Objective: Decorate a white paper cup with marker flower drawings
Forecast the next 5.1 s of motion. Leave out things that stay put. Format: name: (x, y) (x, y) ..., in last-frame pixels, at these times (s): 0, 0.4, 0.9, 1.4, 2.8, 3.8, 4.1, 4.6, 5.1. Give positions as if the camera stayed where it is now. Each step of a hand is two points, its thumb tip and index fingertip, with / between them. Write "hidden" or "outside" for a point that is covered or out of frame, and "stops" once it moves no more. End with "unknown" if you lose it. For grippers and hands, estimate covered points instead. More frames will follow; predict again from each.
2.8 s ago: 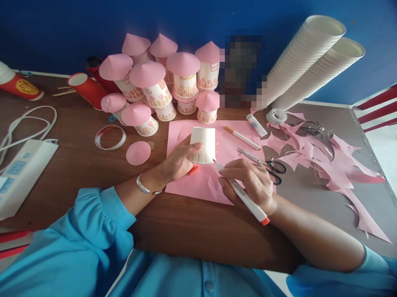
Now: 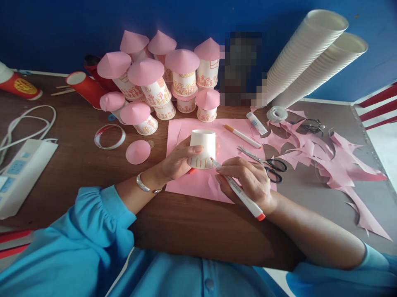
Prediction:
white marker with red-orange end: (239, 191) (240, 193) (242, 196) (237, 196) (243, 200) (237, 199) (236, 202) (239, 196) (236, 194)
left hand: (204, 146)/(217, 138) (203, 146)/(217, 136) (198, 137)/(215, 134) (204, 140)/(214, 137) (206, 142)/(216, 134) (201, 141)/(216, 133) (207, 147)/(213, 138) (202, 139)/(215, 135) (203, 141)/(217, 133)
right hand: (220, 171)/(218, 174) (220, 173)/(217, 175) (220, 175)/(219, 179) (217, 176)/(216, 179) (220, 177)/(218, 182) (218, 178)/(215, 184) (216, 181)/(213, 187) (219, 174)/(216, 180) (217, 175)/(216, 179)

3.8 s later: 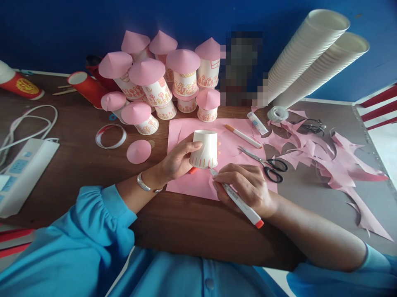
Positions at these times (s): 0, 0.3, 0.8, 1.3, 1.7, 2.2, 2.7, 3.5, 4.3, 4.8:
left hand: (202, 141)/(216, 133) (207, 147)/(214, 138) (203, 139)/(215, 135) (204, 141)/(217, 132) (203, 139)/(217, 127) (201, 136)/(214, 132) (204, 138)/(213, 131) (208, 146)/(214, 133) (200, 141)/(214, 127) (201, 142)/(214, 126)

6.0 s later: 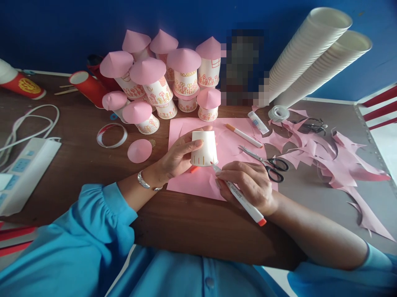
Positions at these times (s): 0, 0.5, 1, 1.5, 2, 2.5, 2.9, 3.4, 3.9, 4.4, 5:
white paper cup with orange strokes: (204, 148) (204, 150) (205, 149) (202, 150) (198, 148) (199, 151) (200, 152) (199, 152) (200, 148) (208, 148) (212, 144)
white marker with red-orange end: (240, 196) (237, 194) (235, 197) (241, 200) (238, 198) (234, 196) (233, 195) (234, 199) (232, 176) (236, 177) (237, 175)
left hand: (204, 140)/(214, 126) (205, 142)/(217, 131) (204, 142)/(215, 128) (198, 140)/(214, 127) (203, 141)/(213, 130) (202, 145)/(213, 131) (204, 147)/(214, 132) (202, 147)/(212, 131) (202, 140)/(212, 126) (211, 163)/(216, 121) (216, 164)/(220, 141)
right hand: (220, 175)/(218, 180) (217, 175)/(216, 178) (216, 177)/(214, 183) (218, 179)/(216, 183) (217, 178)/(215, 182) (215, 178)/(213, 180) (214, 177)/(212, 180) (213, 181)/(212, 185) (213, 169)/(216, 166) (227, 163)/(219, 164) (227, 164)/(219, 161)

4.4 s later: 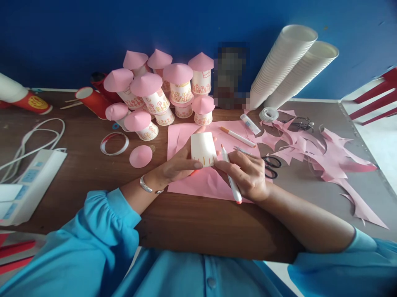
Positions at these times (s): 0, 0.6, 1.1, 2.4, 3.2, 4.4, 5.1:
white paper cup with orange strokes: (203, 149) (207, 146) (203, 141) (201, 140) (199, 145) (198, 140) (199, 141)
white marker with red-orange end: (231, 175) (231, 173) (248, 168) (246, 149) (234, 105) (252, 165) (252, 160)
left hand: (206, 162)/(210, 125) (211, 163)/(215, 143) (206, 157)/(210, 137) (202, 153)/(210, 142) (198, 158)/(204, 143) (197, 154)/(203, 139) (199, 158)/(205, 137)
right hand: (222, 163)/(214, 164) (222, 163)/(214, 161) (231, 163)/(223, 148) (230, 144)/(226, 150) (238, 105)/(226, 102) (237, 155)/(228, 141) (235, 150)/(231, 150)

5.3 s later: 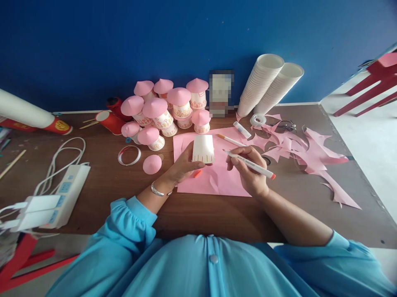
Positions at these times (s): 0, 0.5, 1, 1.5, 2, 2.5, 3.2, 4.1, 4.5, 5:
white marker with red-orange end: (250, 163) (250, 164) (239, 159) (239, 160) (239, 166) (237, 168) (236, 167) (237, 168) (236, 169) (236, 171)
left hand: (206, 164)/(207, 145) (216, 163)/(213, 148) (211, 163)/(209, 143) stops
right hand: (232, 158)/(232, 157) (230, 158)/(233, 158) (221, 155)/(224, 158) (222, 157)/(224, 159) (219, 162)/(222, 162) (218, 164)/(220, 163) stops

